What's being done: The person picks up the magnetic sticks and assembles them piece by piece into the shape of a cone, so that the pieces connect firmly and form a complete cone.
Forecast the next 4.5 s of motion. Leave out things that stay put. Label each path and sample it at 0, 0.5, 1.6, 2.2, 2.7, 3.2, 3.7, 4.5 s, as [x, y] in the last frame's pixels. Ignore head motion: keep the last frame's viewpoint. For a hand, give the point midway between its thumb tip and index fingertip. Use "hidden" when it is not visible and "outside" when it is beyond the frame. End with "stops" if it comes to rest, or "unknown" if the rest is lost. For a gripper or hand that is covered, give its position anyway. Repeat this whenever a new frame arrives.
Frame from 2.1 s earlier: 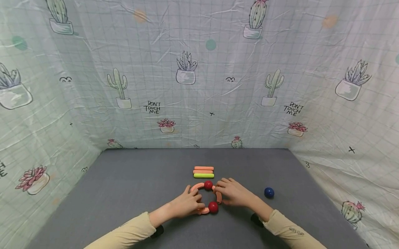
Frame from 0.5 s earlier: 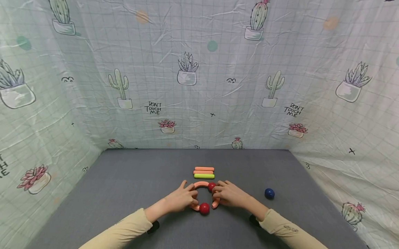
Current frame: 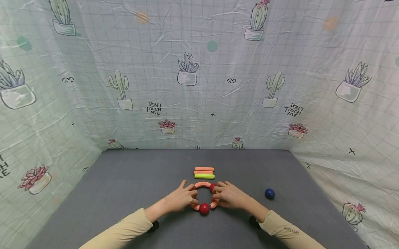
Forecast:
straight orange magnetic stick: [204, 169] [204, 169] [204, 169] [204, 169] [204, 169] [204, 169] [204, 168] [216, 169]
right hand: [213, 204] [213, 206] [214, 203] [218, 181] [214, 172] [209, 170] [207, 170] [218, 168]

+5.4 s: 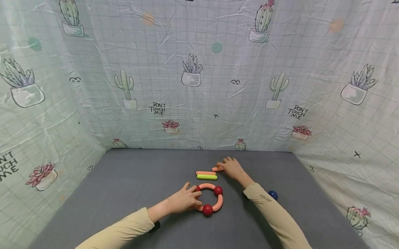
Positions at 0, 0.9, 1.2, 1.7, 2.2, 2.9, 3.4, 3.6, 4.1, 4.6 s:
straight orange magnetic stick: [220, 169] [221, 168] [221, 169] [221, 172] [223, 175] [226, 176] stops
left hand: [199, 210] [198, 209] [198, 209] [198, 209] [199, 207] [202, 203] stops
right hand: [220, 169] [221, 170] [218, 172] [217, 173] [220, 174] [225, 174] stops

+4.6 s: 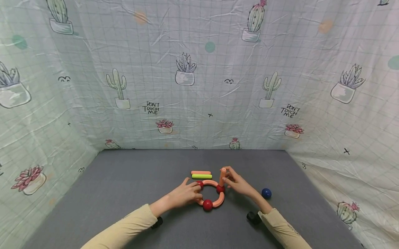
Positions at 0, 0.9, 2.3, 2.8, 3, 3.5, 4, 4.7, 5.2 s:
straight orange magnetic stick: [201, 172] [201, 172] [202, 172] [193, 171] [193, 171] [192, 172] [185, 174] [191, 173] [192, 176]
left hand: [198, 201] [194, 183] [196, 177] [192, 175] [192, 175] [187, 174] [179, 175] [188, 178] [192, 180]

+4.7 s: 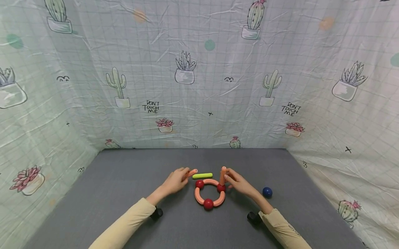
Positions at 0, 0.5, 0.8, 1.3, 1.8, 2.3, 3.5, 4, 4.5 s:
straight orange magnetic stick: [191, 173] [193, 175] [194, 175] [199, 177] [205, 186] [210, 190] [211, 193] stops
left hand: [188, 177] [193, 179] [195, 177] [199, 179] [207, 185] [210, 190] [211, 193] [204, 186] [198, 175]

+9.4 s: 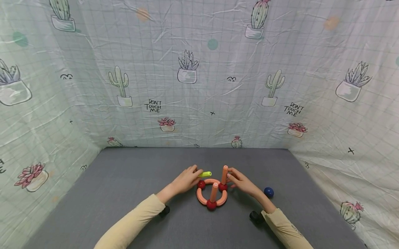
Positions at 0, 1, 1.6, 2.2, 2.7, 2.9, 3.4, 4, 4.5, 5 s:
right hand: [225, 174] [225, 174] [225, 175] [224, 174] [225, 175] [225, 175] [225, 174] [233, 176] [247, 177] [260, 178]

